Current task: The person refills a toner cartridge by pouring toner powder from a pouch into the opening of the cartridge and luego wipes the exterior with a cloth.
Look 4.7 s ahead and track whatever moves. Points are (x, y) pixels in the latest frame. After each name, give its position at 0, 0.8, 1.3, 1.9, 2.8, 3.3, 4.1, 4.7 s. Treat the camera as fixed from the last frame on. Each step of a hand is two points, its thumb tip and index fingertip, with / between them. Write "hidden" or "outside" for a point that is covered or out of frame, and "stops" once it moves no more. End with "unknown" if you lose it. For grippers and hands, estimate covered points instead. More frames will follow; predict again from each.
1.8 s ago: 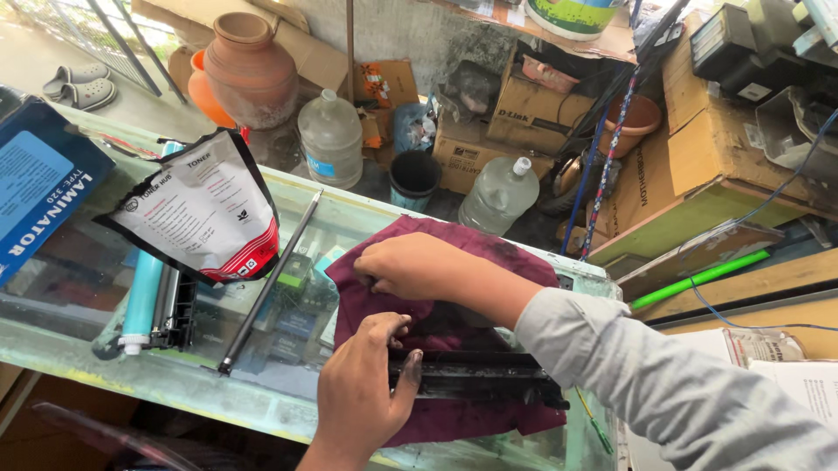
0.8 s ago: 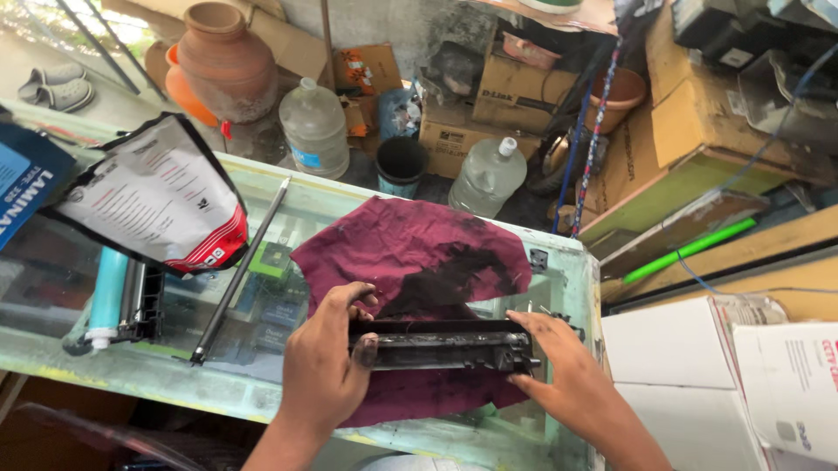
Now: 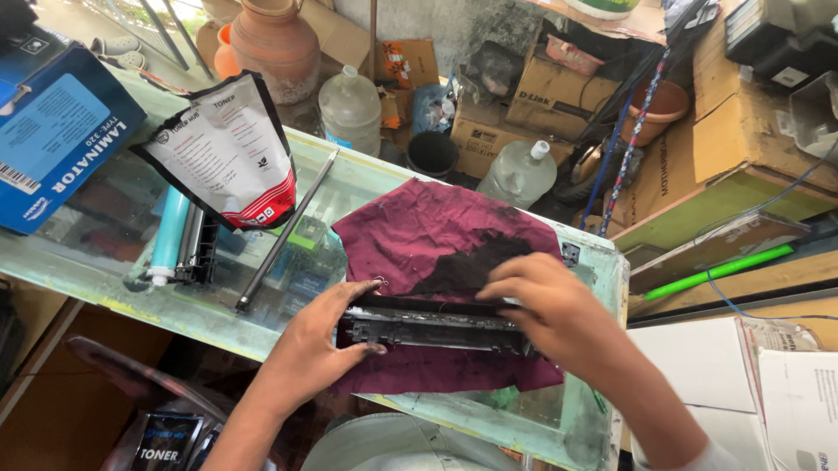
left hand: (383, 353)/(377, 283) (373, 356)/(360, 271) (376, 356)/(365, 274) (374, 368)/(357, 285) (364, 370)/(347, 283) (367, 366)/(344, 278) (367, 365)/(335, 271) (365, 368)/(337, 273)
right hand: (513, 321)/(493, 298) (528, 197)/(526, 160) (538, 369)/(537, 304) (533, 368)/(523, 304) (521, 367)/(527, 310) (525, 367)/(531, 308) (524, 366)/(534, 308) (518, 366)/(523, 310)

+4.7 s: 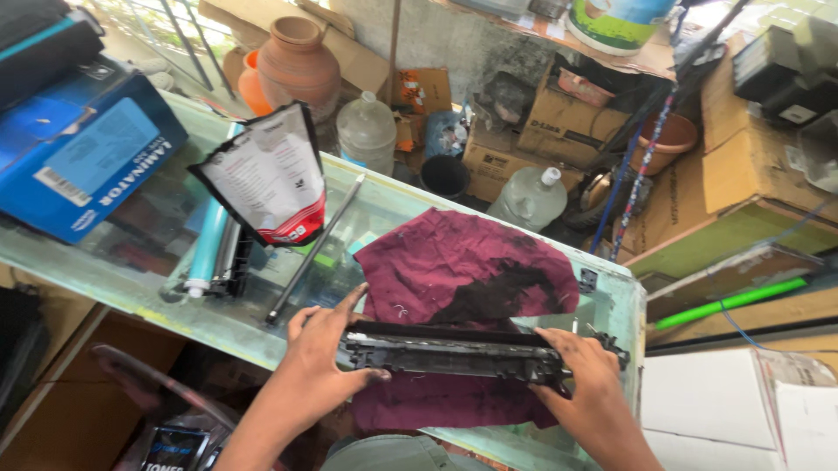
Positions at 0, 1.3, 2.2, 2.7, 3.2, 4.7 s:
left hand: (385, 382)/(361, 287) (380, 377)/(363, 279) (376, 371)/(350, 272) (374, 369)/(345, 272) (370, 367)/(364, 310) (372, 364)/(351, 282)
right hand: (534, 387)/(541, 331) (550, 397)/(581, 313) (649, 374)/(655, 365) (644, 366)/(637, 361) (636, 371)/(628, 355) (567, 414)/(571, 340)

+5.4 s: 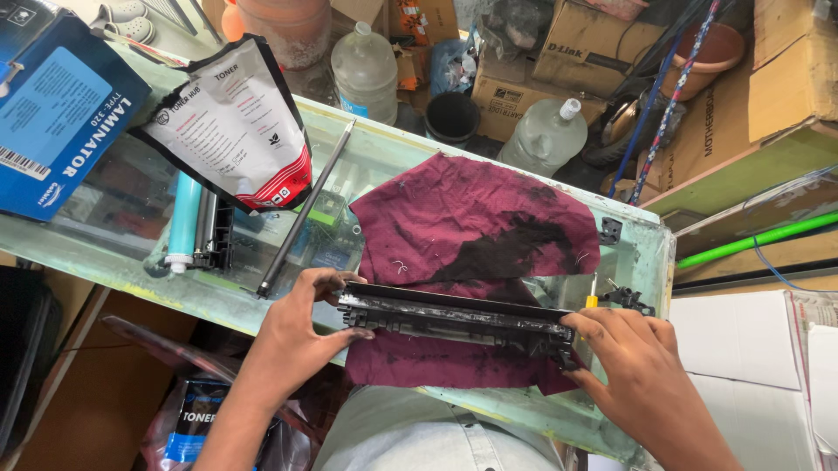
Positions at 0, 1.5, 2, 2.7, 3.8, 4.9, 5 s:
black toner cartridge: (456, 321) (452, 372) (436, 353) (426, 362) (433, 358) stops
stained maroon cloth: (469, 262) (469, 262) (469, 262) (434, 254) (440, 249) stops
left hand: (371, 332)/(344, 275) (360, 382)/(344, 323) (340, 362)/(328, 298) (335, 366)/(321, 305) (337, 360)/(325, 300) stops
right hand: (577, 376)/(566, 313) (574, 437)/(573, 375) (563, 428)/(552, 360) (446, 229)/(456, 164) (533, 231)/(532, 217) (541, 239)/(545, 209) (550, 227)/(556, 200)

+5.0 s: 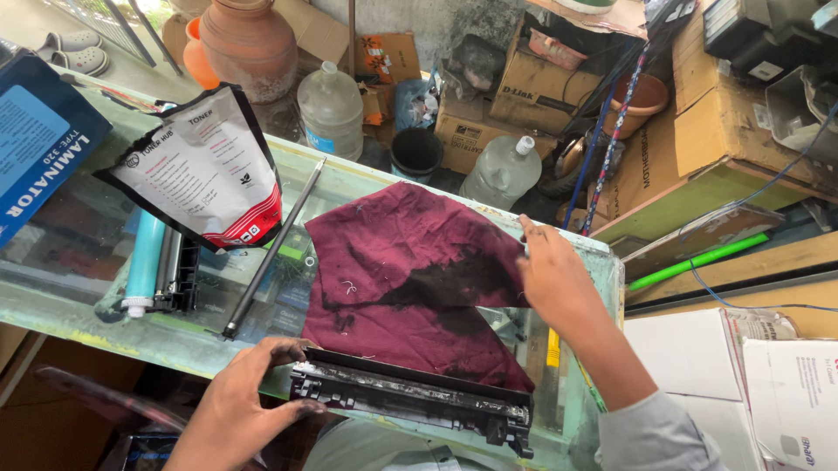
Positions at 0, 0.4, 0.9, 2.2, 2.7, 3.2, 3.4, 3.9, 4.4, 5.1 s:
black toner cartridge: (411, 395) (410, 396) (407, 400) (406, 381) (409, 383) (409, 371) (405, 358) (412, 368) (433, 356) (428, 349)
left hand: (309, 406)/(298, 342) (308, 406)/(300, 342) (310, 407)/(299, 343) (307, 394)/(292, 338) (307, 390)/(294, 336) (309, 380)/(291, 327) (312, 375)/(289, 325) (320, 366)/(298, 309) (342, 377)/(299, 287) (341, 373)/(324, 307)
right hand: (516, 261)/(521, 235) (512, 250)/(514, 237) (512, 262)/(507, 237) (541, 235)/(522, 224) (533, 444)/(529, 370) (527, 433)/(523, 361) (518, 411)/(514, 340) (515, 440)/(524, 369) (540, 409)/(543, 343) (593, 348)/(570, 325)

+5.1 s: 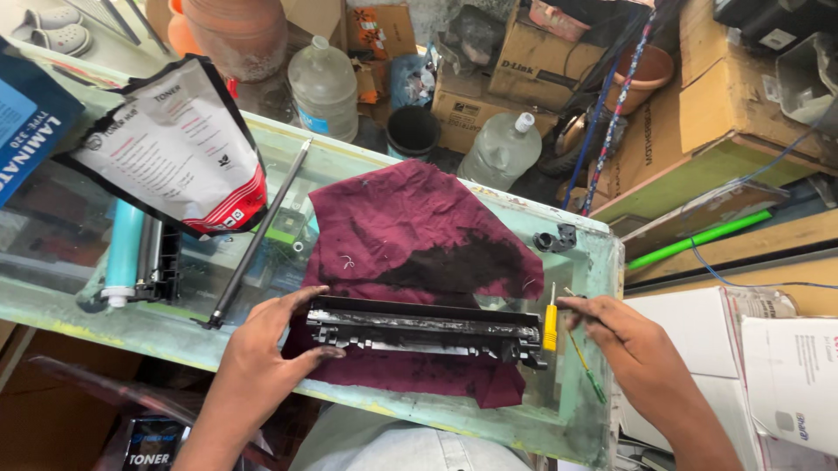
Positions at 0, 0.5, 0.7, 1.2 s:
right hand: (594, 327)/(570, 305) (559, 304)/(546, 297) (559, 299)/(545, 295) (549, 309)/(539, 285)

